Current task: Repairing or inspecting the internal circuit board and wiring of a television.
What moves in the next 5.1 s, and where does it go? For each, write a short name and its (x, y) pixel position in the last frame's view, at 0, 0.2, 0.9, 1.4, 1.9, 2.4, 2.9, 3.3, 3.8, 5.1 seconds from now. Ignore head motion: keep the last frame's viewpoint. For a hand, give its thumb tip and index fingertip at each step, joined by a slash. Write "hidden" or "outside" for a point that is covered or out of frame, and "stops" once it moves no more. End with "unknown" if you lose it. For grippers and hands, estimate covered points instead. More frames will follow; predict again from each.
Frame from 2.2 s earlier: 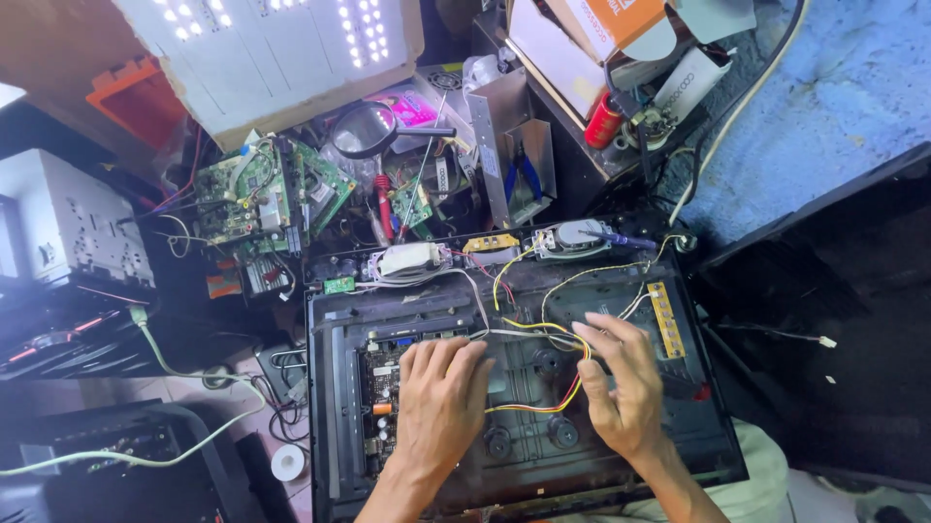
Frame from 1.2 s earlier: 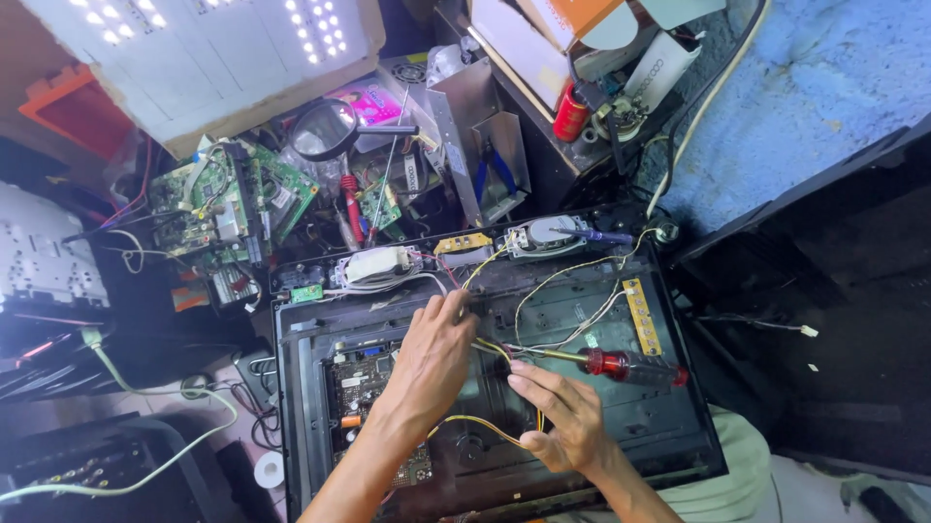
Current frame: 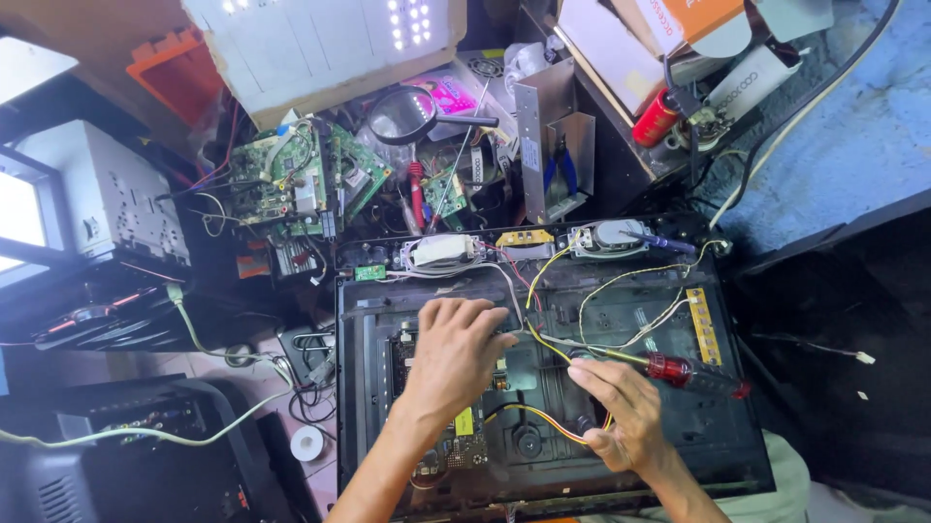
yellow, red and black wire bundle: (596, 384) (599, 383) (596, 384) (597, 380) (593, 370) (597, 370) (603, 364) (598, 361) (597, 363) (594, 379)
left hand: (512, 338)/(503, 314) (511, 331)/(520, 305) (454, 309)/(461, 293) (519, 327)/(519, 317) (544, 334)/(531, 323) (541, 329)/(528, 317) (507, 344)/(511, 314) (450, 339)/(460, 323) (494, 348)/(483, 336) (528, 325)/(520, 323)
right hand: (588, 435)/(571, 373) (578, 435)/(572, 368) (569, 422)/(569, 363) (571, 414)/(571, 355) (572, 404)/(584, 353) (585, 394)/(592, 346) (580, 366)/(594, 333) (599, 362)/(588, 336) (573, 366)/(576, 339) (564, 399)/(569, 356)

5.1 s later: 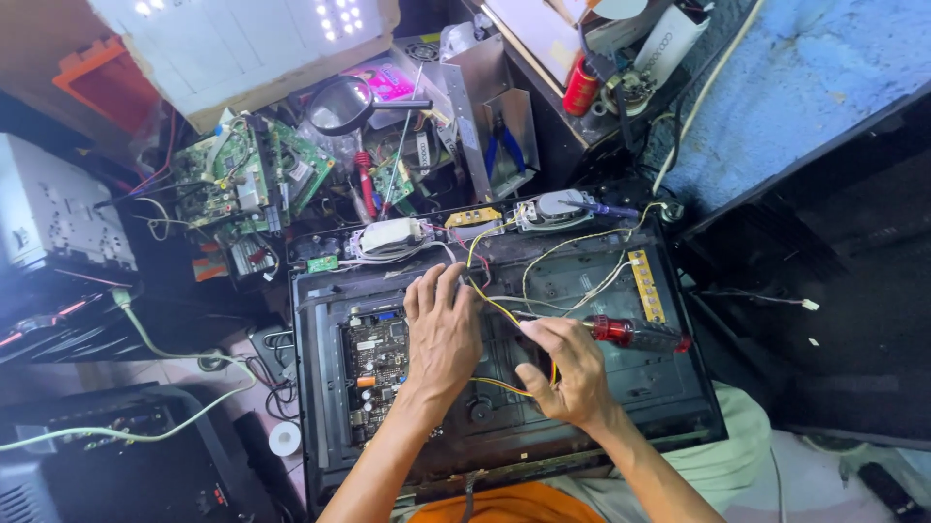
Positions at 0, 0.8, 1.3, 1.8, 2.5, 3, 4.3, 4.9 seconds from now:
thin cream wire with white connector: (554, 247) (554, 247) (554, 247) (546, 252) (544, 254) (555, 245) (528, 255) (526, 257)
yellow, red and black wire bundle: (548, 346) (569, 335) (577, 323) (552, 337) stops
left hand: (481, 300)/(473, 299) (483, 297)/(476, 294) (481, 297)/(480, 294) (483, 298)/(479, 294) (491, 305)/(479, 299) (493, 304)/(482, 298) (479, 317)/(486, 309) (494, 322)/(485, 319)
right hand: (514, 366)/(518, 324) (546, 350)/(529, 316) (565, 334)/(560, 299) (559, 252)/(545, 245) (556, 269)/(544, 247) (579, 245)/(577, 225) (518, 291)/(511, 266) (525, 305)/(508, 263)

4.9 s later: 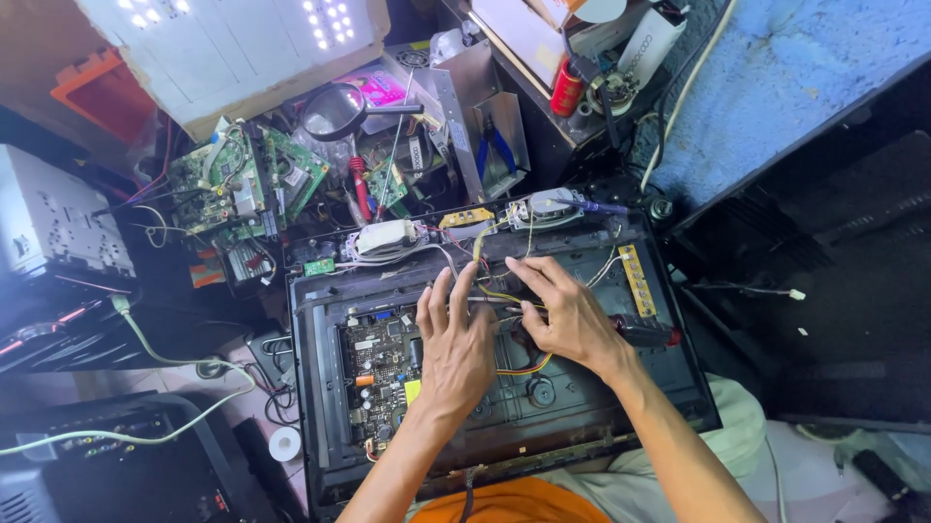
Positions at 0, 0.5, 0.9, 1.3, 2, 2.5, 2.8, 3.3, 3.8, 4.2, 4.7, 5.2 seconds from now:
thin cream wire with white connector: (524, 259) (507, 256) (493, 301) (489, 313) (486, 308) (485, 303) (487, 308) (521, 303) (525, 278) (552, 277) (517, 326) (479, 333)
left hand: (493, 322)/(485, 319) (513, 353)/(518, 330) (518, 367)/(517, 340) (505, 364)/(516, 340) (517, 359)/(521, 343) (514, 366)/(519, 347) (526, 370)/(533, 347) (502, 318)/(505, 301) (476, 332)/(463, 297) (477, 376)/(478, 354) (425, 372)/(432, 363) (366, 435)/(369, 410)
right hand: (524, 305)/(506, 264) (529, 325)/(515, 294) (524, 345)/(512, 326) (533, 342)/(520, 299) (553, 303)/(547, 278) (510, 257)/(492, 251) (508, 257)/(490, 246) (518, 356)/(512, 341) (464, 365)/(464, 400) (494, 341)/(471, 348) (486, 352)/(463, 355) (438, 452)/(426, 440)

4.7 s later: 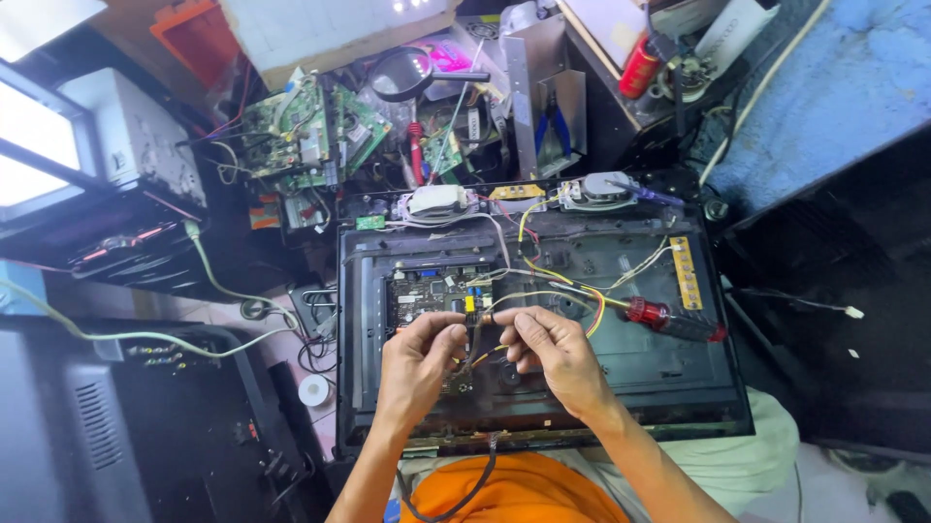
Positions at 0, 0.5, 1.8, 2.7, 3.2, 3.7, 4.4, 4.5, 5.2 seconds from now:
thin cream wire with white connector: (553, 293) (516, 295) (502, 310) (509, 310) (509, 320) (507, 330) (499, 331) (499, 332) (503, 319)
left hand: (458, 328)/(465, 322) (397, 381)/(403, 357) (399, 433)/(384, 416) (395, 429)/(385, 417) (391, 431)/(377, 415) (403, 428)/(388, 408) (411, 422)/(401, 408) (410, 422)/(400, 406) (404, 423)/(403, 400)
right hand: (520, 316)/(496, 318) (464, 406)/(454, 392) (430, 401)/(415, 395) (423, 398)/(413, 393) (425, 405)/(415, 400) stops

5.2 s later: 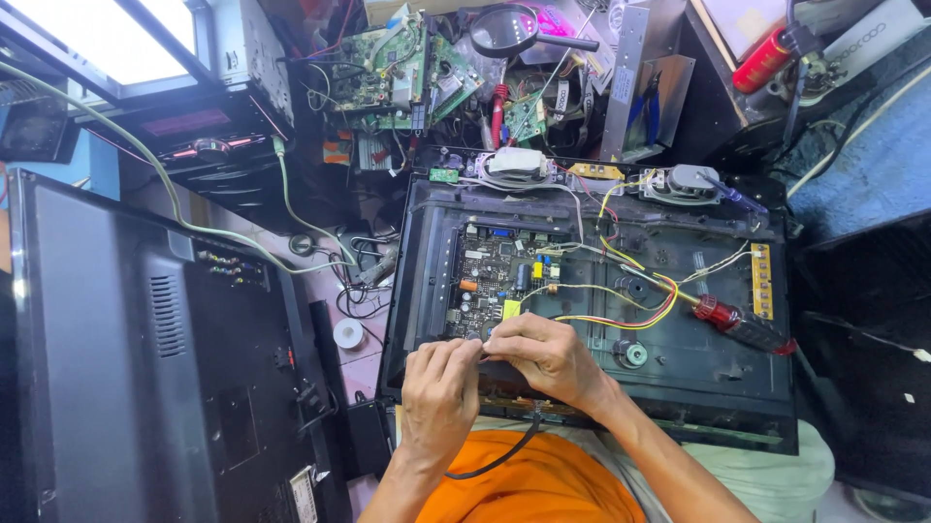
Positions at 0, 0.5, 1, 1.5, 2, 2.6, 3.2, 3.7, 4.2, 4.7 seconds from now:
thin cream wire with white connector: (594, 286) (598, 305) (597, 305) (597, 311) (593, 312) (582, 323) (576, 320) (579, 322) (577, 314) (574, 314)
left hand: (471, 366)/(477, 342) (462, 365)/(474, 351) (471, 380)/(471, 346) (473, 372)/(465, 357) (473, 374)/(470, 358) (468, 370)/(467, 352) (465, 364)/(464, 349) stops
right hand: (499, 353)/(489, 346) (500, 351)/(504, 346) (496, 364)/(489, 361) (500, 365)/(485, 355) (492, 366)/(483, 357) (488, 364)/(479, 353) (479, 366)/(476, 343) stops

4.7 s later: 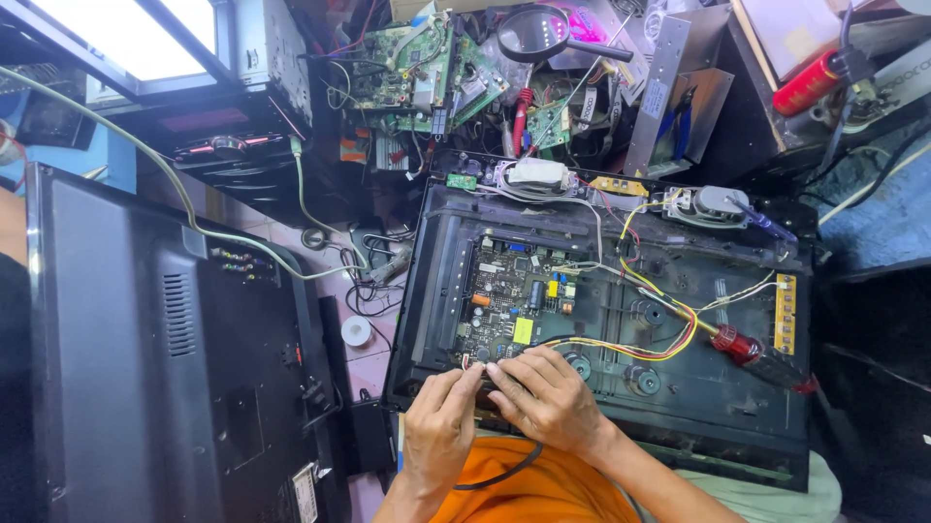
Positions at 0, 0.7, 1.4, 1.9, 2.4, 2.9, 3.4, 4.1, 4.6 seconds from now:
right hand: (494, 391)/(493, 366) (495, 391)/(492, 365) (493, 392)/(492, 364) (494, 393)/(495, 368) (506, 387)/(506, 380) (500, 392)/(500, 386) stops

